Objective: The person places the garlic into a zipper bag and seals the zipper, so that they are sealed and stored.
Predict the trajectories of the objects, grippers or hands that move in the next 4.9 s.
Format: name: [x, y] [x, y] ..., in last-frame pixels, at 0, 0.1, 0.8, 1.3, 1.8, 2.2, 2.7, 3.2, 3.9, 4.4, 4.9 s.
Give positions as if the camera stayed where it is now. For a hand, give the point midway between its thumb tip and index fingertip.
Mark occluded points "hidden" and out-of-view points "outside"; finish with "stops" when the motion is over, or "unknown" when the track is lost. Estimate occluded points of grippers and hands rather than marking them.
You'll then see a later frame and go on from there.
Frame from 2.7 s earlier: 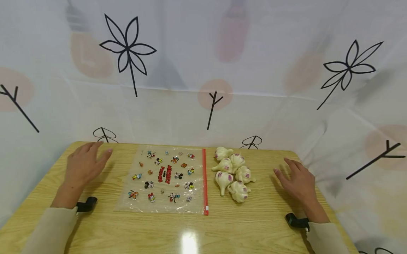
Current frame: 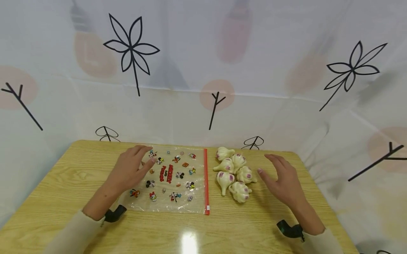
left hand: [159, 154] [160, 155] [171, 162] [179, 166] [186, 170] [191, 173] [201, 177] [207, 182] [204, 187] stops
right hand: [268, 164] [267, 164] [259, 167] [253, 170] [242, 175] [232, 178] [219, 183] [214, 192] [212, 198] [213, 199] [210, 204]

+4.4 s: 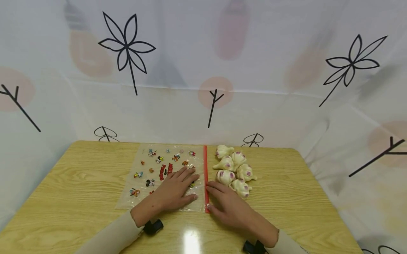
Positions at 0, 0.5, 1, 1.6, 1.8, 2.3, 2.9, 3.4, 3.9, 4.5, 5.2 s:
left hand: [204, 186] [203, 186] [204, 185] [203, 185] [202, 185] [209, 187] [209, 190] [208, 195] [207, 196] [206, 193] [204, 195]
right hand: [212, 197] [209, 203] stops

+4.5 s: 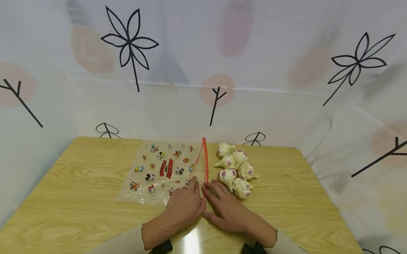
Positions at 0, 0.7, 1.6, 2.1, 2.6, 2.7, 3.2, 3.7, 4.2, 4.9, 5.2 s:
left hand: [206, 191] [204, 193] [208, 194] [203, 197] [200, 200] [201, 194] [207, 195] stops

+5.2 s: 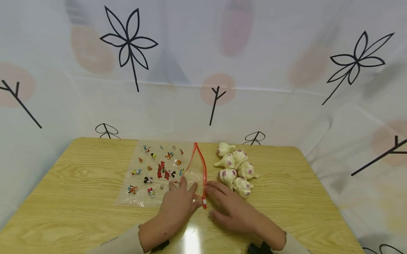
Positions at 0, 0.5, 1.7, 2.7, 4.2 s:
right hand: [213, 200] [219, 192] [246, 184] [246, 190] [247, 193]

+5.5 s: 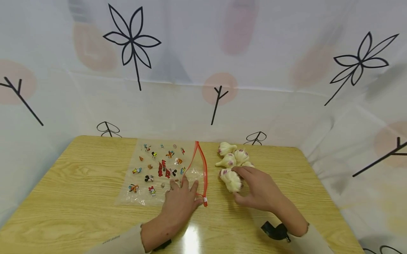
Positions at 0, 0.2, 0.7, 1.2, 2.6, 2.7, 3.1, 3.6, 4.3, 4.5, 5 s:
white garlic bulb with purple marks: [233, 182] [229, 180] [219, 173] [209, 170] [196, 165] [194, 164] [187, 164] [184, 162] stops
right hand: [239, 182] [236, 180] [225, 175] [216, 171] [200, 169] [198, 169] [197, 165] [196, 168] [200, 170] [203, 170] [216, 173]

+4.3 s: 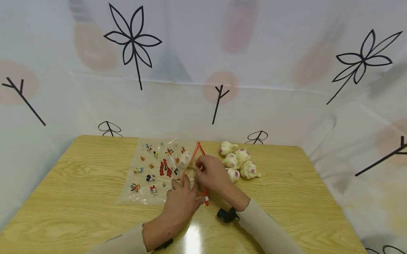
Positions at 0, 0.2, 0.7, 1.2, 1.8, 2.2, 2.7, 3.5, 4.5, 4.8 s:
white garlic bulb with purple marks: [233, 175] [233, 175] [233, 175] [233, 175] [226, 180] [227, 182] [225, 183] [219, 178] [211, 171] [206, 168]
right hand: [201, 169] [205, 169] [217, 173] [232, 176] [233, 180] [232, 182] [231, 184] [224, 179] [215, 172] [210, 169]

